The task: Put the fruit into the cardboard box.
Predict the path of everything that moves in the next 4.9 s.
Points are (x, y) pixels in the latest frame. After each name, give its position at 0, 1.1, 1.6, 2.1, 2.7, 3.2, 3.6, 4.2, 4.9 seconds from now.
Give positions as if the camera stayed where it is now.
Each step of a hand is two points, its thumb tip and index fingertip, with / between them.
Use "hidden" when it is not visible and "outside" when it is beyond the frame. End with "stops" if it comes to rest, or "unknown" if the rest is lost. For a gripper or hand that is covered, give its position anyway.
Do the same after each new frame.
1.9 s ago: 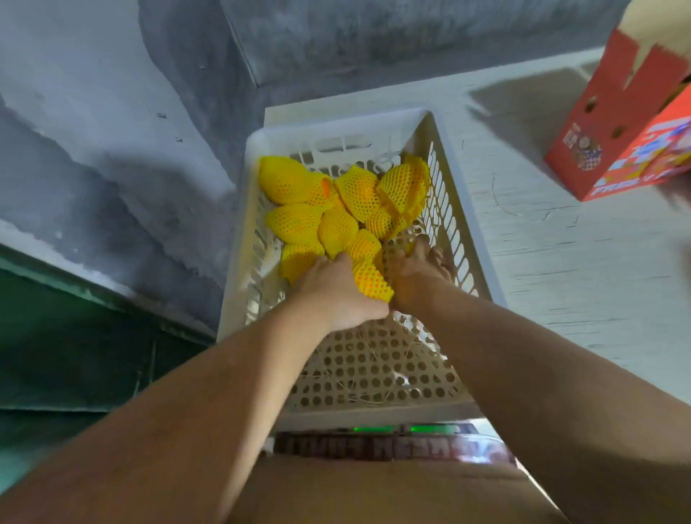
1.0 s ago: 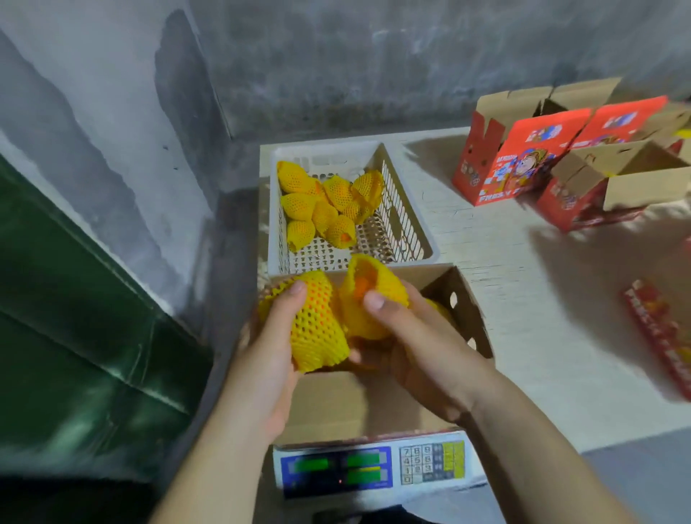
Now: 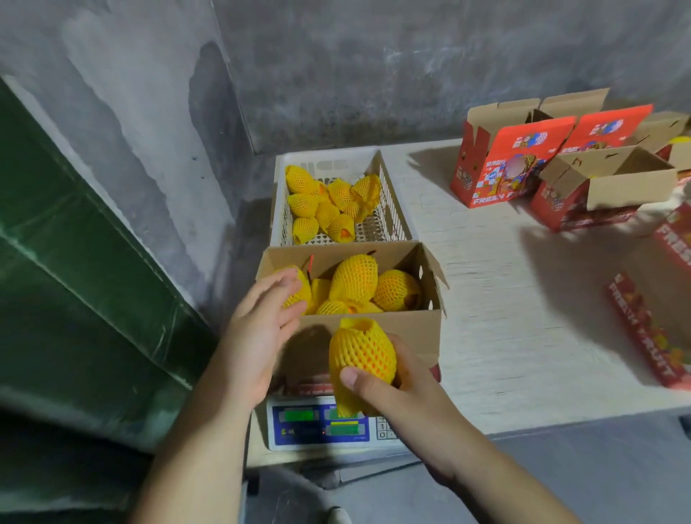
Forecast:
fruit in yellow foam net: (362, 359) (387, 251) (335, 308) (335, 308) (335, 308) hidden hidden hidden hidden
left hand: (288, 279)/(299, 270) (249, 380)/(262, 361) (240, 366)/(253, 347) (237, 355)/(249, 338) (257, 238)/(268, 223) (308, 235)/(309, 244) (313, 230)/(305, 234) (308, 228)/(302, 234) (306, 228)/(302, 235)
right hand: (348, 369)/(356, 328) (364, 292)/(377, 255) (339, 350)/(339, 312) (292, 366)/(276, 336) (325, 249)/(318, 235) (360, 207)/(357, 200) (360, 197)/(352, 173) (359, 227)/(359, 202) (361, 220)/(356, 203)

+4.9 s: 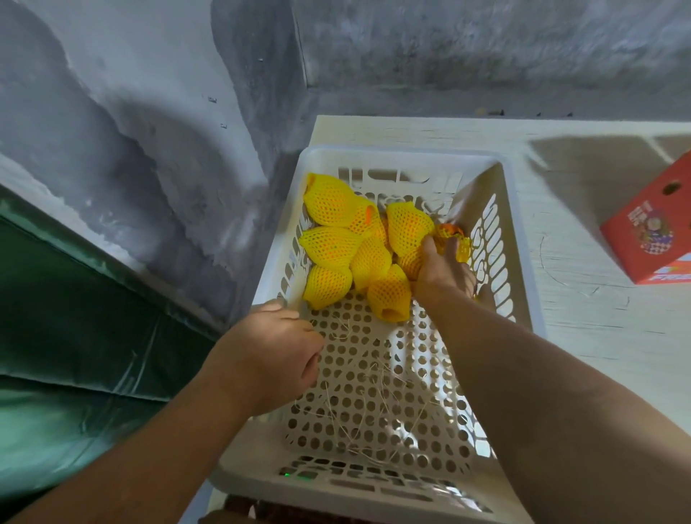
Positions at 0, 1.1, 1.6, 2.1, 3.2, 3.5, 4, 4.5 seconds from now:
orange fruit with loose yellow foam net: (448, 241) hidden (416, 241) (427, 280) hidden outside hidden outside
fruit in yellow foam net: hidden (446, 299) (447, 305) (488, 383) hidden hidden hidden hidden
left hand: (312, 346)/(300, 362) (318, 347)/(303, 363) (314, 351)/(297, 359) (348, 364)/(355, 318) unknown
right hand: (427, 281)/(425, 247) (422, 286)/(425, 257) (434, 286)/(418, 240) (404, 333)/(437, 244) unknown

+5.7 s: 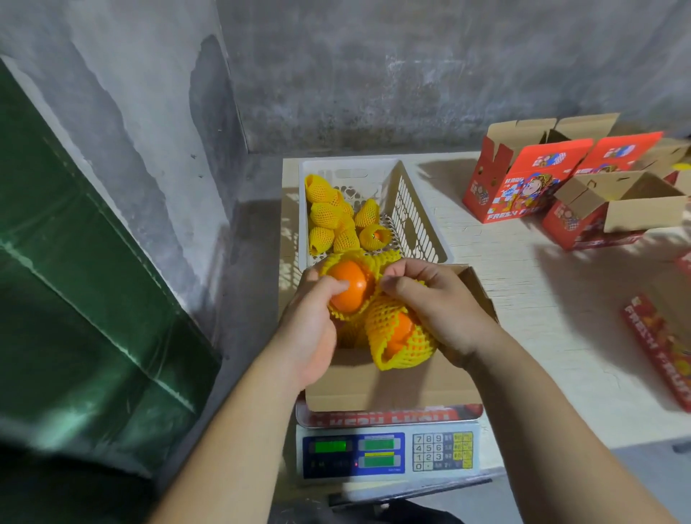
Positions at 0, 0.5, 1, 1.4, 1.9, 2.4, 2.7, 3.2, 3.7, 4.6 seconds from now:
orange fruit with loose yellow foam net: (349, 285) (353, 305) (352, 309) (350, 313) stops
fruit in yellow foam net: (401, 333) (384, 341) (374, 301) (369, 331) (403, 330) (448, 299) (454, 302) stops
left hand: (355, 272)/(347, 257) (336, 299)/(352, 270) (400, 355)/(366, 305) (396, 411)/(367, 360) (367, 454)/(363, 420) (355, 443)/(366, 416) (305, 449)/(317, 429) (299, 477)/(313, 456) (335, 403)/(350, 385) (344, 239)/(346, 247)
right hand: (377, 284)/(379, 288) (359, 296)/(358, 303) (391, 264)/(351, 283) (372, 430)/(368, 328) (397, 408)/(413, 337) (466, 322)/(458, 298) (444, 395)/(420, 369) (437, 405)/(413, 392) (417, 353)/(405, 350) (401, 198)/(395, 201)

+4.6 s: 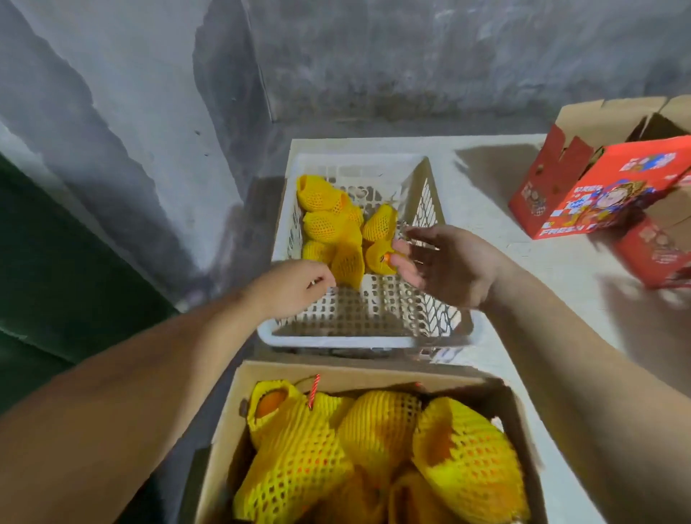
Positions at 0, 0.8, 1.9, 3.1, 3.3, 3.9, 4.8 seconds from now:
fruit in yellow foam net: (379, 257) (383, 256) (374, 245) (384, 486) stops
open cardboard fruit box: (369, 452) (369, 452) (369, 452) (369, 452) (369, 452) (369, 452) (367, 479)
left hand: (330, 283)/(331, 292) (335, 263)/(329, 279) (352, 220)/(360, 231) outside outside outside (238, 448)/(258, 458)
right hand: (412, 236)/(402, 240) (378, 264)/(392, 244) (358, 252)/(360, 233) outside outside outside outside/(475, 421)

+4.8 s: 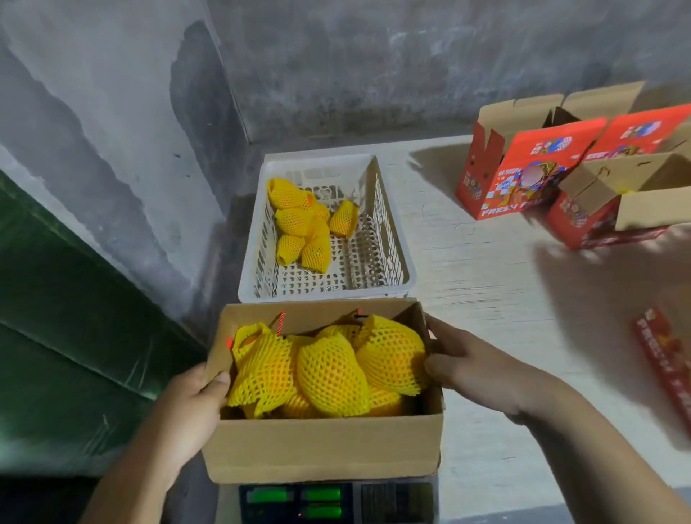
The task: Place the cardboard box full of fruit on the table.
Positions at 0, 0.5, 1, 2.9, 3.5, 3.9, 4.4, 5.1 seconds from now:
open cardboard fruit box: (326, 389) (337, 382) (507, 409) (649, 409) (665, 398) (653, 424) (637, 357) (637, 357)
open cardboard fruit box: (618, 201) (618, 201) (618, 201) (618, 201) (627, 201) (573, 233) (493, 324) (529, 380)
right hand: (417, 368)/(387, 318) (460, 360)/(456, 379) outside (635, 249)/(631, 234) (617, 213)/(616, 206) (556, 249)/(557, 245) (556, 386)/(553, 368) (642, 475)/(608, 439)

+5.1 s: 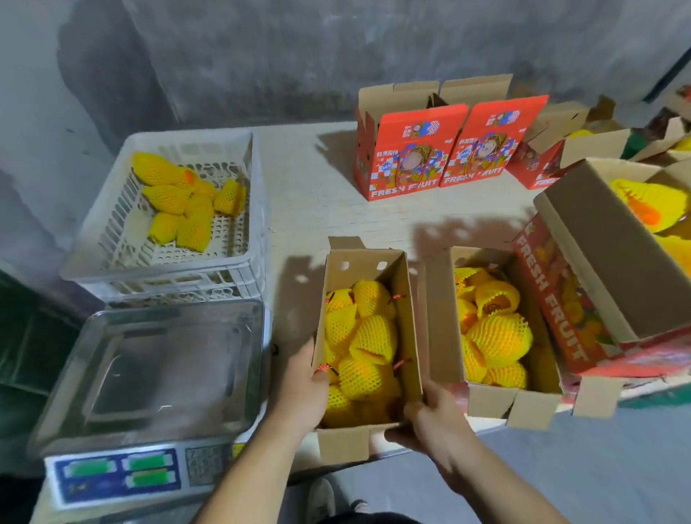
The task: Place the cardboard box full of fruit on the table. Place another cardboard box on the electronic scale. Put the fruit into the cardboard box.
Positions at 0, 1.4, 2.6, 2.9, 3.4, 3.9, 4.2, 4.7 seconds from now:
open cardboard fruit box: (365, 344) (133, 335) (158, 345) stops
fruit in yellow foam net: (230, 198) (230, 198) (230, 198) (230, 198) (230, 198) (227, 197) (227, 216) (155, 223)
left hand: (324, 364)/(333, 328) outside outside outside (129, 230)/(141, 233) (142, 221)/(143, 227) (146, 225)/(151, 224) (154, 233)/(148, 203)
right hand: (411, 415)/(390, 386) (192, 325)/(169, 288) (42, 441)/(52, 385) (71, 326)/(73, 286) (172, 229)/(180, 208) (225, 214)/(221, 188) (217, 216)/(227, 199) (137, 190)/(138, 220)

